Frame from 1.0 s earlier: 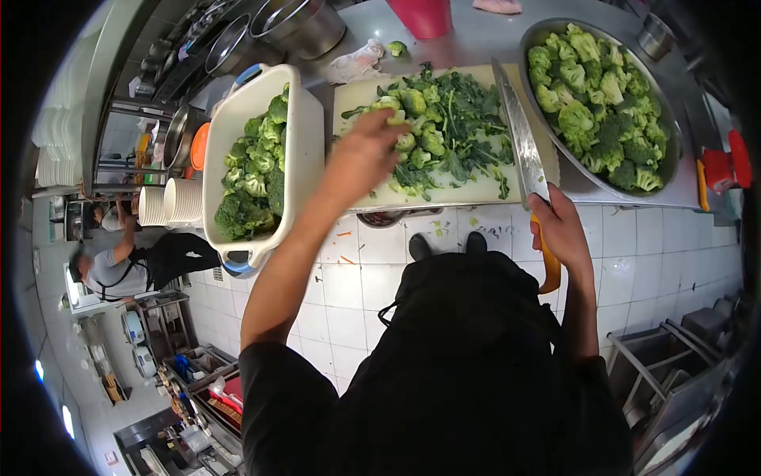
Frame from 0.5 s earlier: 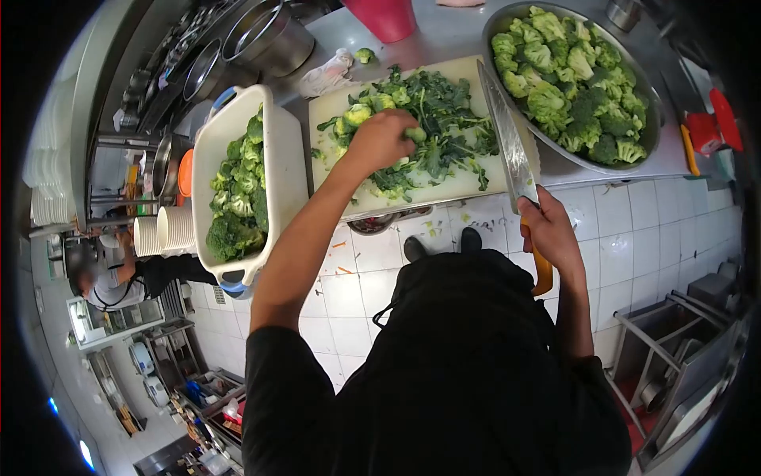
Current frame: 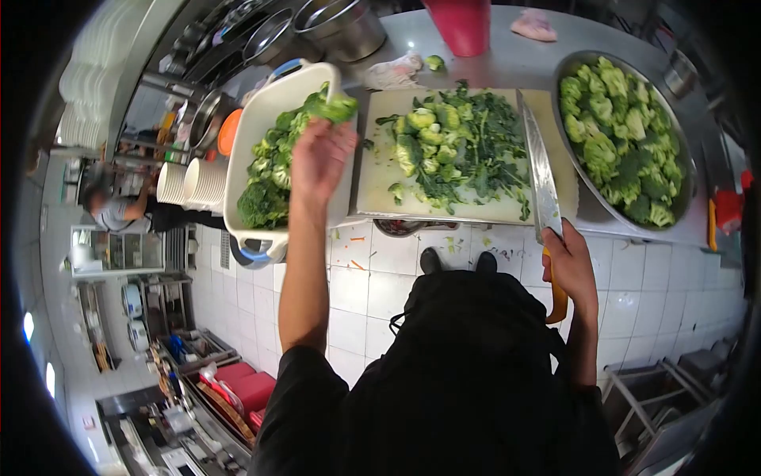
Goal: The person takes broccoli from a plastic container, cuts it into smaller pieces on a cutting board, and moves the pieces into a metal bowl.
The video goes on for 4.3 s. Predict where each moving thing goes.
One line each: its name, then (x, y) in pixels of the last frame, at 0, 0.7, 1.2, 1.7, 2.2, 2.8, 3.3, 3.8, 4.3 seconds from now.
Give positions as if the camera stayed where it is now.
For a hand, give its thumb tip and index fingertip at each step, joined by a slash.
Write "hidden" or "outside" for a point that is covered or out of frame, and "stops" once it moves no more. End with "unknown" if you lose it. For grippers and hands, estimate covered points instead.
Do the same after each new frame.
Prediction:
large knife with orange handle: (546, 208) (550, 214) (548, 213) (498, 213) (441, 205) (451, 234) (448, 232) (440, 224) (488, 214)
small broccoli floret: hidden (421, 119) (425, 121) (354, 154) (368, 180) (381, 179) (382, 183) (378, 186) hidden
left hand: (322, 123)/(325, 115) (425, 158)/(415, 124) (423, 144)/(432, 119) (367, 164)/(344, 143) (374, 182)/(354, 174) (376, 190)/(375, 170) (380, 195)/(383, 178) (378, 191)/(376, 176) (307, 109)/(291, 90)
right hand: (546, 230)/(541, 232) (550, 238)/(546, 241) (548, 239)/(545, 242) (518, 254)/(524, 259) (455, 226)/(463, 226) (477, 260)/(485, 255) (481, 262)/(481, 254) (480, 260)/(487, 254) (505, 252)/(513, 256)

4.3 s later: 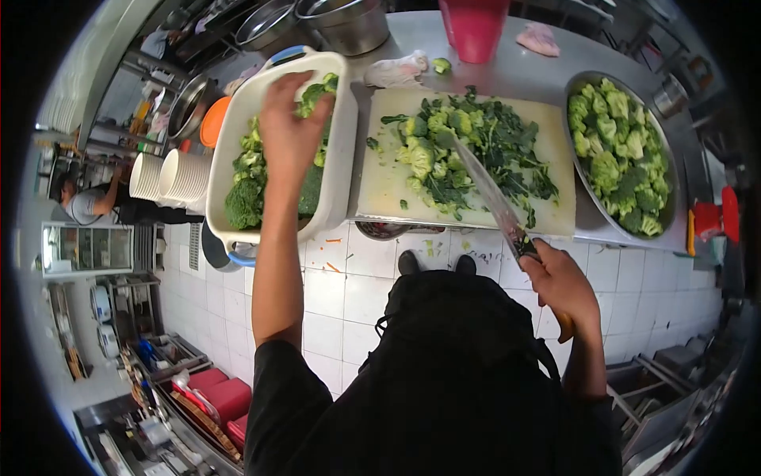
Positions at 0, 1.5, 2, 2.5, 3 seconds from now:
large knife with orange handle: (508, 223) (494, 223) (544, 227) (559, 223) (535, 235)
left hand: (329, 98)/(311, 74) (369, 171)/(364, 148) (445, 140)/(451, 115) (324, 75)/(310, 58) (447, 73)/(451, 65)
right hand: (525, 260)/(530, 263) (520, 259)/(523, 257) (553, 252)/(553, 259) (565, 252)/(565, 260) (541, 267)/(542, 272)

